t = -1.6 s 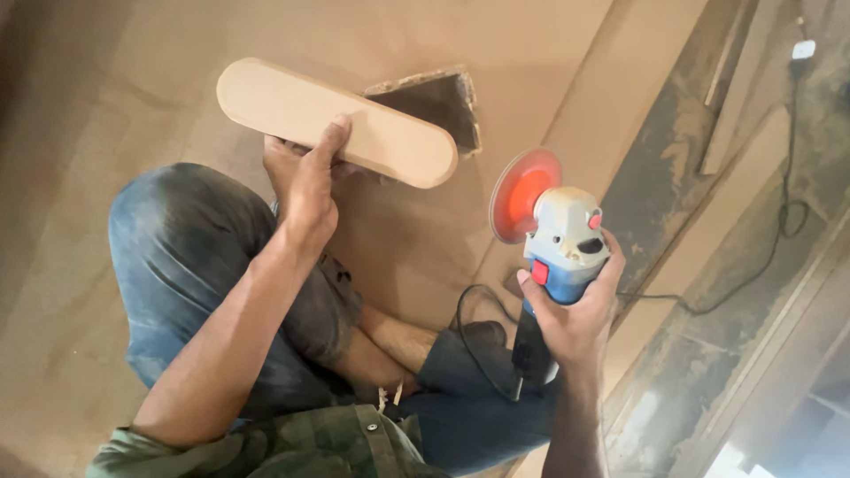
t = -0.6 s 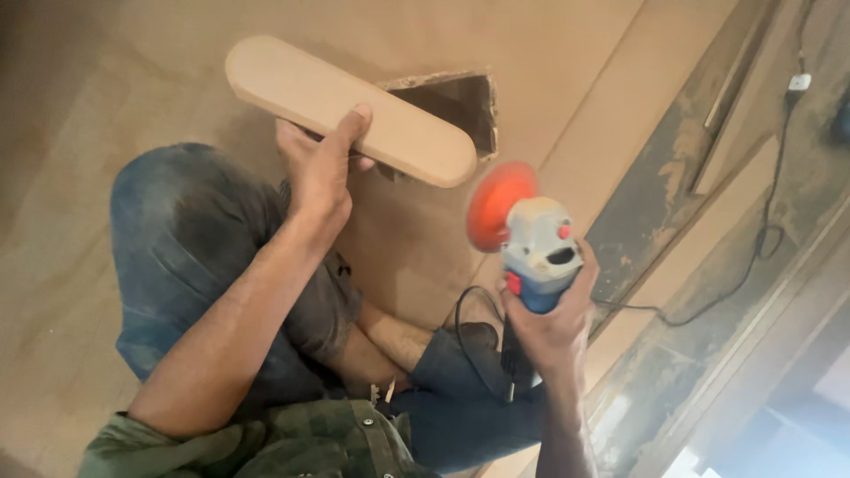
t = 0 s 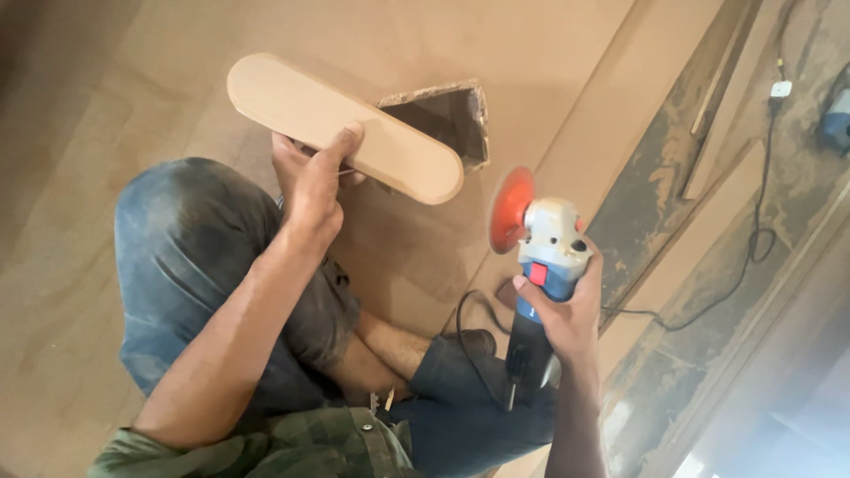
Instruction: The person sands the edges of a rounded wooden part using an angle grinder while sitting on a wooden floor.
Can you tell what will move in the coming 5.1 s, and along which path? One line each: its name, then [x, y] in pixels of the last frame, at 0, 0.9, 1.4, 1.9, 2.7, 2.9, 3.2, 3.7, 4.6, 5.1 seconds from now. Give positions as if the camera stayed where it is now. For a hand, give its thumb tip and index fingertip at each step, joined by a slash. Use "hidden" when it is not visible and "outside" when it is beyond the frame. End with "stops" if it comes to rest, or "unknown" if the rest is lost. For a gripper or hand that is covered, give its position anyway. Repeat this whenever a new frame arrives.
rounded wooden slat: [345, 129] [338, 128] [340, 132] [346, 131] [338, 107] [367, 92] [401, 106] [343, 63] [281, 45] [312, 76]
blue angle grinder with orange disc: [547, 266] [492, 276] [524, 273] [551, 263] [527, 346] [531, 356] [521, 364] [527, 336] [486, 328] [491, 352]
left hand: [355, 125]/[317, 111] [352, 125]/[314, 111] [352, 131]/[314, 115] [355, 143]/[332, 134] [314, 156]/[309, 82] [362, 132]/[357, 85] [419, 166]/[449, 133] [401, 100]/[414, 71] [374, 64]/[369, 51] [364, 79]/[376, 52]
right hand: [518, 278]/[571, 233] [465, 301]/[530, 248] [494, 293]/[556, 239] [531, 277]/[559, 238] [575, 348]/[526, 308] [578, 357]/[529, 320] [570, 378]/[517, 321] [497, 349]/[524, 305] [436, 334]/[536, 304] [438, 360]/[541, 326]

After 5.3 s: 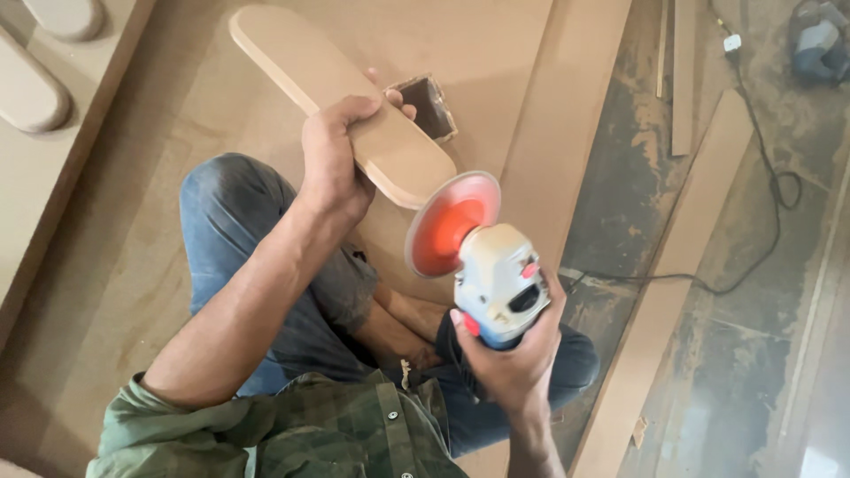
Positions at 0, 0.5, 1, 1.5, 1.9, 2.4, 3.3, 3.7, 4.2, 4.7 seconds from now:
rounded wooden slat: [345, 106] [362, 112] [344, 93] [373, 121] [336, 97] [324, 104] [371, 132] [337, 106] [326, 95] [361, 119]
blue angle grinder with orange disc: [499, 295] [519, 285] [486, 300] [514, 270] [508, 287] [511, 266] [513, 259] [507, 296] [500, 285] [508, 304]
left hand: [371, 99]/[377, 72] [380, 110]/[396, 84] [372, 96]/[375, 72] [389, 118]/[405, 92] [369, 95]/[378, 87] [366, 102]/[364, 89] [386, 128]/[392, 103] [371, 110]/[369, 87] [370, 108]/[369, 91] [386, 126]/[400, 94]
right hand: [457, 314]/[535, 262] [488, 305]/[533, 248] [448, 322]/[528, 265] [489, 287]/[508, 237] [467, 307]/[551, 258] [474, 283]/[548, 233] [489, 277]/[503, 234] [468, 317]/[547, 267] [465, 307]/[536, 253] [472, 330]/[539, 267]

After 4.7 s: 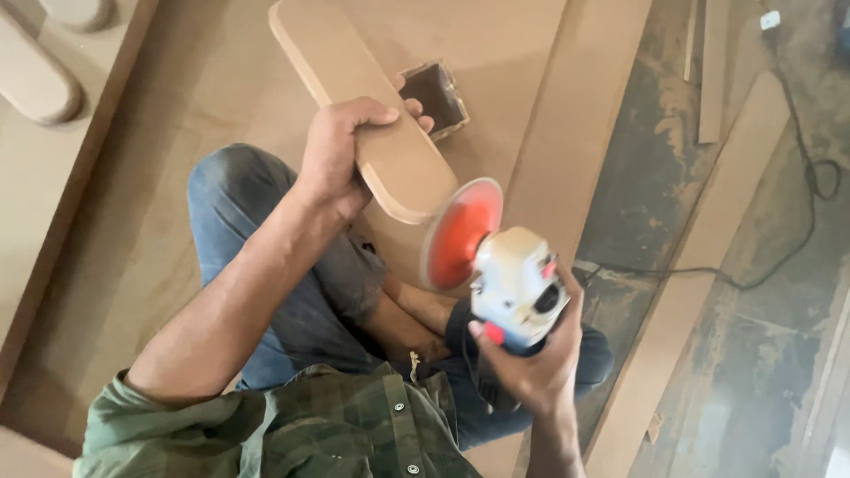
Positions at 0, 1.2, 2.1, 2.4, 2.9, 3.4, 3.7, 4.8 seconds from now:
rounded wooden slat: [363, 106] [364, 131] [383, 133] [388, 140] [380, 127] [396, 136] stops
blue angle grinder with orange disc: [514, 300] [509, 282] [509, 296] [527, 285] [541, 287] [530, 284] [507, 289] [531, 273]
left hand: [387, 114]/[404, 80] [376, 113]/[382, 110] [394, 118]/[413, 105] [395, 126]/[422, 110] [391, 114]/[396, 119] [391, 125]/[403, 127] [394, 127]/[404, 123] [406, 144]/[402, 105]
right hand: [476, 326]/[548, 263] [469, 298]/[557, 248] [467, 318]/[555, 263] [491, 307]/[547, 240] [509, 303]/[560, 240] [489, 300]/[564, 247] [468, 308]/[548, 252] [494, 291]/[552, 224]

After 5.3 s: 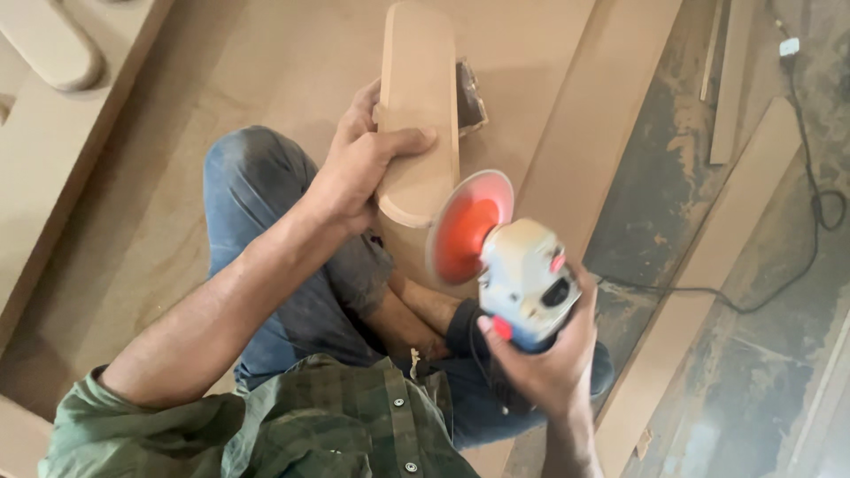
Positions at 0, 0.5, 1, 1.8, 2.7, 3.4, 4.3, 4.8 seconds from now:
rounded wooden slat: [418, 114] [422, 104] [399, 95] [408, 108] [378, 98] [401, 118] [428, 133] [445, 165]
blue angle grinder with orange disc: [523, 295] [508, 311] [547, 310] [540, 296] [514, 293] [525, 315] [528, 315] [543, 282]
left hand: [428, 135]/[412, 77] [431, 138]/[411, 70] [422, 124]/[381, 84] [429, 136]/[407, 107] [415, 128]/[373, 107] [422, 140]/[411, 119] [424, 144]/[435, 119] [436, 170]/[453, 152]
right hand: [487, 323]/[560, 258] [475, 340]/[550, 277] [503, 325]/[582, 277] [505, 312]/[564, 251] [475, 313]/[562, 268] [484, 333]/[572, 284] [486, 335]/[571, 282] [510, 303]/[563, 233]

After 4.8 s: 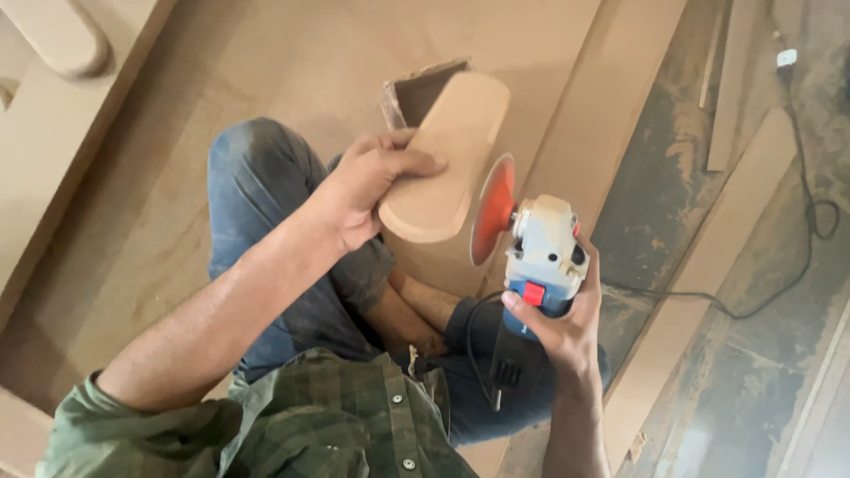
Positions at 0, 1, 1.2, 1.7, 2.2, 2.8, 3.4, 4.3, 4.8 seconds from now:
rounded wooden slat: [446, 157] [441, 152] [440, 152] [445, 135] [452, 141] [450, 141] [450, 139] [452, 143] [449, 147]
blue angle grinder with orange disc: [541, 276] [533, 305] [507, 307] [543, 287] [519, 246] [543, 193] [470, 244] [468, 240] [598, 162]
left hand: [437, 161]/[454, 144] [429, 160]/[448, 141] [429, 156]/[447, 139] [421, 135]/[429, 109] [428, 142]/[431, 156] stops
right hand: [508, 297]/[561, 229] [495, 325]/[557, 262] [473, 337]/[543, 271] [511, 305]/[564, 248] [488, 268]/[553, 210] [517, 211]/[571, 161] [458, 275]/[501, 211] [457, 268]/[498, 205] [568, 169]/[622, 127]

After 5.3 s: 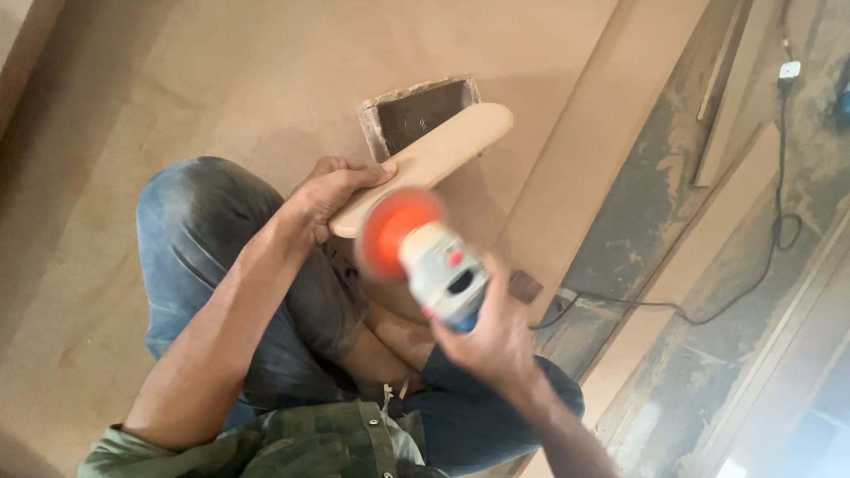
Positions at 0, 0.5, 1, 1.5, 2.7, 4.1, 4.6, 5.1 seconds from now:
rounded wooden slat: [422, 169] [419, 172] [419, 177] [420, 174] [422, 170] [420, 178] [426, 148] [425, 157]
blue angle grinder with orange disc: [445, 281] [539, 223] [533, 225] [470, 281] [476, 266] [579, 234] [538, 324] [513, 328]
left hand: [389, 170]/[392, 184] [386, 174]/[389, 185] [389, 176]/[392, 182] [389, 174]/[392, 174] [390, 174]/[393, 166] [389, 180]/[395, 176] [396, 192]/[395, 151] [402, 202]/[399, 167]
right hand: [434, 313]/[482, 254] [510, 240]/[559, 195] [509, 248]/[555, 200] [453, 313]/[502, 251] [457, 294]/[501, 236] [560, 244]/[589, 208] [565, 320]/[526, 295] [523, 325]/[507, 299]

